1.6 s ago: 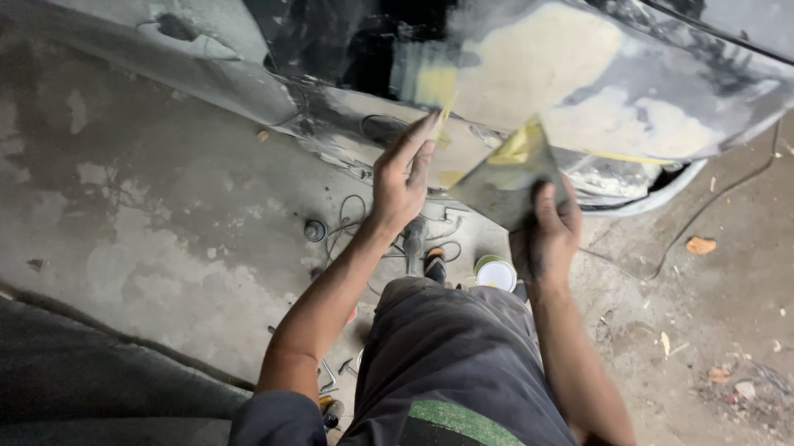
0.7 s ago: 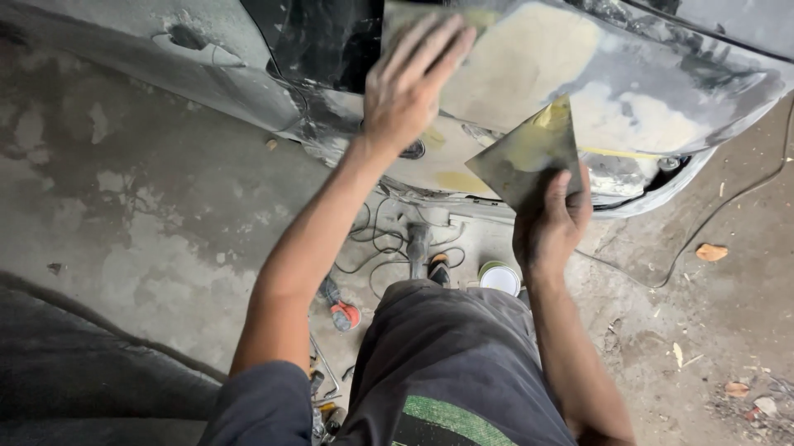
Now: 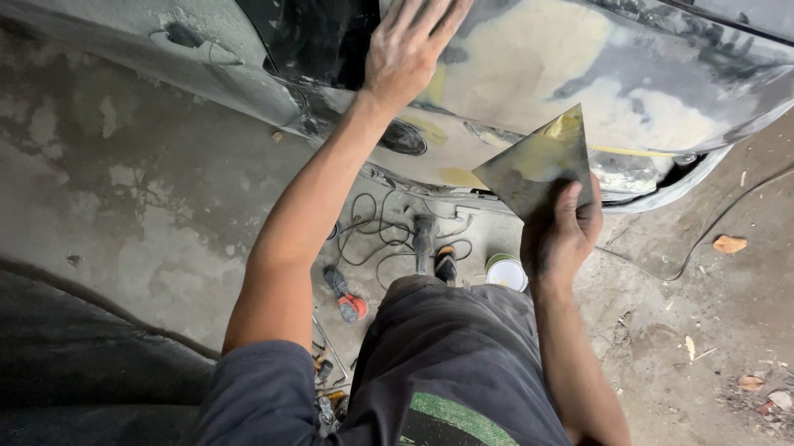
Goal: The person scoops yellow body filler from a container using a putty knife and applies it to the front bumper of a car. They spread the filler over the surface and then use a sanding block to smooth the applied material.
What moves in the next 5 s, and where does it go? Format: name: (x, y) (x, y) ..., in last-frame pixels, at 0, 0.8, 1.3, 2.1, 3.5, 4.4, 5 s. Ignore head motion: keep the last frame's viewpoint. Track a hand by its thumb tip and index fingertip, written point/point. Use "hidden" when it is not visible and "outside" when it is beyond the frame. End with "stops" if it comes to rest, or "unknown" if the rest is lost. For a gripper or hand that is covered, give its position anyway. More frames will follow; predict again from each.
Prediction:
metal putty spreader with yellow-smeared edge: (416, 4) (424, 70) (415, 108) (480, 156) outside (446, 105) (428, 154)
metal scraper with blob of yellow filler: (543, 167) (541, 173) (540, 174) (530, 179) (562, 178) (568, 179) (553, 186)
left hand: (432, 31)/outside (430, 98)/(457, 70) (424, 135)/(445, 113) (462, 176)/(490, 140) (454, 26)/outside (448, 132)/(478, 113) (424, 175)/(446, 148)
right hand: (577, 185)/(573, 161) (576, 186)/(570, 162) (574, 187)/(570, 164) (567, 188)/(558, 159) (596, 197)/(591, 171) (602, 197)/(597, 173) (586, 194)/(578, 170)

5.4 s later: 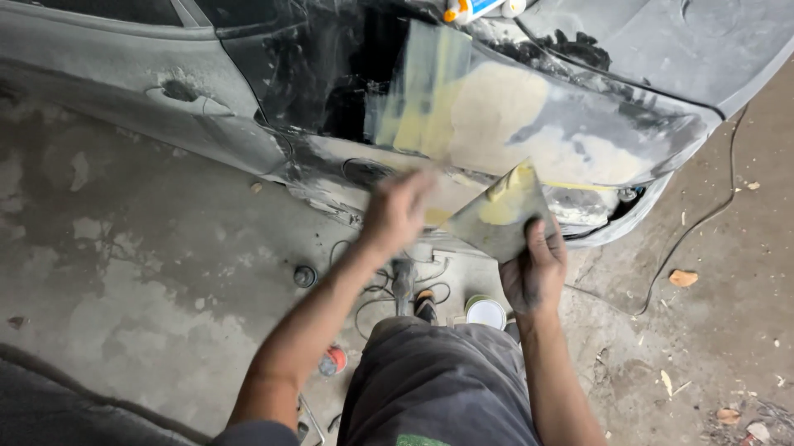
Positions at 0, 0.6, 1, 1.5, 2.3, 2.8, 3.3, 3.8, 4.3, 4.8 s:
metal putty spreader with yellow-smeared edge: (424, 182) (382, 156) (427, 198) (418, 40) (459, 176) (440, 111) (434, 59) (433, 71) (429, 138) (416, 178)
metal scraper with blob of yellow filler: (506, 216) (513, 223) (468, 222) (510, 221) (505, 201) (536, 188) (535, 195) (533, 196) (540, 197) (540, 202)
left hand: (429, 179)/(446, 157) (378, 167)/(407, 155) (429, 212)/(441, 186) (416, 68)/(452, 44) (449, 201)/(466, 175) (428, 130)/(471, 118) (435, 95)/(467, 71) (431, 96)/(467, 74) (428, 159)/(457, 143) (422, 198)/(442, 182)
right hand: (540, 220)/(529, 198) (551, 230)/(539, 205) (507, 224)/(495, 201) (543, 228)/(533, 203) (540, 209)/(530, 184) (567, 202)/(566, 179) (568, 210)/(563, 187) (569, 211)/(563, 187) (574, 213)/(567, 190) (577, 218)/(571, 192)

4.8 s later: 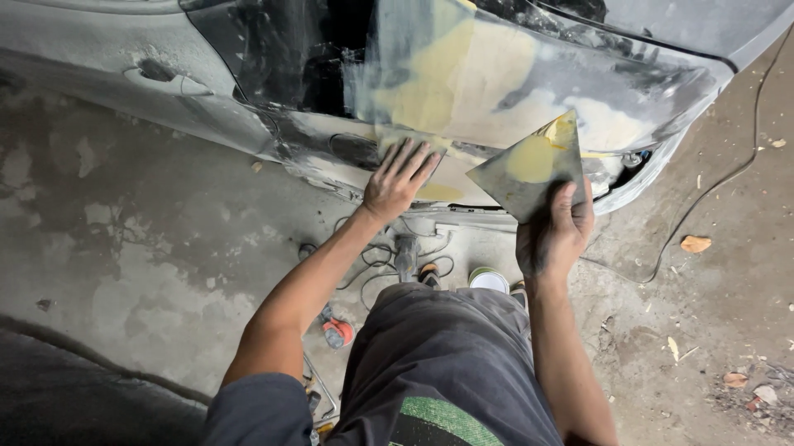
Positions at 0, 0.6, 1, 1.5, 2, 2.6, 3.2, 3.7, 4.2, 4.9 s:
metal putty spreader with yellow-smeared edge: (411, 151) (419, 106) (380, 29) (470, 135) (410, 36) (470, 137) (437, 65) (441, 30) (432, 106) (451, 136)
metal scraper with blob of yellow filler: (536, 170) (510, 164) (522, 167) (521, 160) (525, 163) (518, 162) (544, 153) (541, 160) (546, 161) (514, 173)
left hand: (418, 172)/(437, 155) (426, 113)/(432, 94) (377, 5)/outside (477, 140)/(488, 112) (402, 12)/(399, 8) (462, 159)/(479, 129) (428, 87)/(466, 65) (443, 67)/(473, 36) (433, 130)/(460, 112) (443, 161)/(448, 129)
right hand: (574, 184)/(568, 158) (548, 171)/(536, 149) (563, 174)/(552, 149) (562, 165)/(552, 139) (564, 170)/(553, 141) (559, 168)/(549, 144) (583, 172)/(575, 146) (579, 178)/(569, 155) (584, 179)/(575, 157) (552, 181)/(544, 158)

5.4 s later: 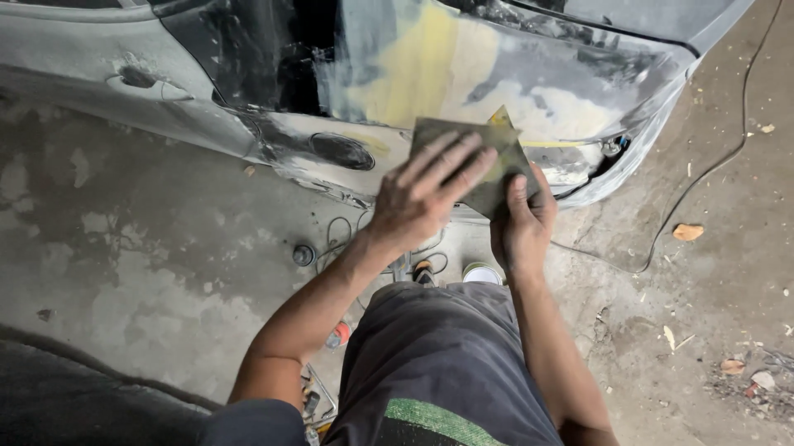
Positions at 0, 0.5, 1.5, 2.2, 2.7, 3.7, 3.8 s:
metal putty spreader with yellow-smeared edge: (457, 151) (430, 41) (425, 114) (439, 143) (474, 151) (425, 43) (425, 45)
metal scraper with blob of yellow filler: (511, 171) (516, 162) (529, 163) (504, 172) (515, 174) (532, 145) (531, 146)
left hand: (443, 172)/(488, 154) (438, 71)/(468, 44) (433, 141)/(453, 114) (433, 167)/(434, 137) (459, 166)/(494, 142) (428, 81)/(461, 44) (426, 81)/(460, 48)
right hand: (523, 176)/(515, 153) (550, 171)/(540, 150) (566, 175)/(556, 152) (544, 179)/(535, 157) (533, 173)/(526, 149) (568, 155)/(554, 136) (570, 154)/(556, 136)

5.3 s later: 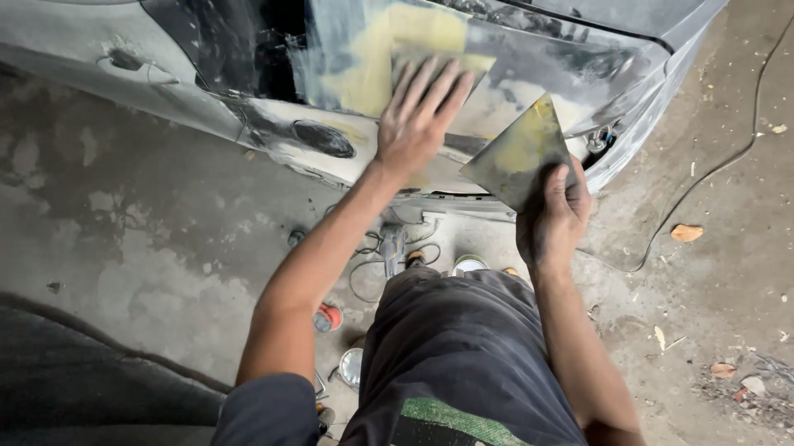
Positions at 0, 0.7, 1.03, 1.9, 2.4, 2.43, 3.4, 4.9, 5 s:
metal putty spreader with yellow-smeared edge: (439, 77) (430, 45) (430, 71) (413, 151) (443, 149) (429, 134) (518, 94) (484, 193) (472, 186)
metal scraper with blob of yellow filler: (525, 156) (531, 155) (528, 152) (531, 154) (514, 159) (520, 158) (540, 161) (527, 165) (540, 165)
left hand: (435, 105)/(464, 75) (429, 78)/(461, 43) (429, 100)/(460, 67) (421, 172)/(438, 152) (449, 151)/(450, 125) (434, 133)/(433, 109) (511, 96)/(505, 79) (472, 214)/(524, 185) (460, 195)/(513, 168)
right hand: (564, 166)/(551, 144) (572, 165)/(556, 142) (568, 162)/(555, 140) (573, 163)/(560, 139) (561, 158)/(540, 139) (566, 156)/(546, 136) (588, 163)/(570, 142) (555, 185)/(544, 162) (572, 178)/(563, 158)

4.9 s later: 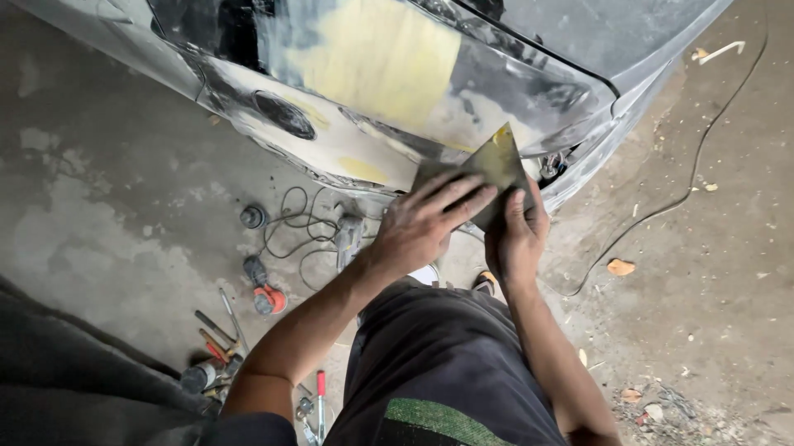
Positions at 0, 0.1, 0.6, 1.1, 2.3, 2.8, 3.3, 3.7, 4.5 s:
metal putty spreader with yellow-smeared edge: (453, 188) (443, 181) (437, 49) (434, 70) (457, 88) (457, 63) (457, 97) (447, 129) (458, 170)
metal scraper with blob of yellow filler: (499, 170) (511, 172) (533, 176) (534, 176) (538, 179) (552, 179) (552, 179) (556, 182) (516, 184)
left hand: (439, 207)/(490, 186) (431, 189)/(484, 169) (433, 77)/(472, 54) (424, 98)/(468, 82) (442, 111)/(485, 93) (453, 88)/(496, 59) (452, 123)/(489, 104) (446, 153)/(477, 139) (458, 171)/(477, 138)
right hand: (520, 193)/(515, 169) (538, 189)/(534, 169) (565, 191)/(558, 167) (569, 191)/(561, 167) (573, 192)/(566, 168) (586, 195)/(582, 172) (587, 196)/(582, 171) (593, 198)/(585, 173) (556, 187)/(541, 163)

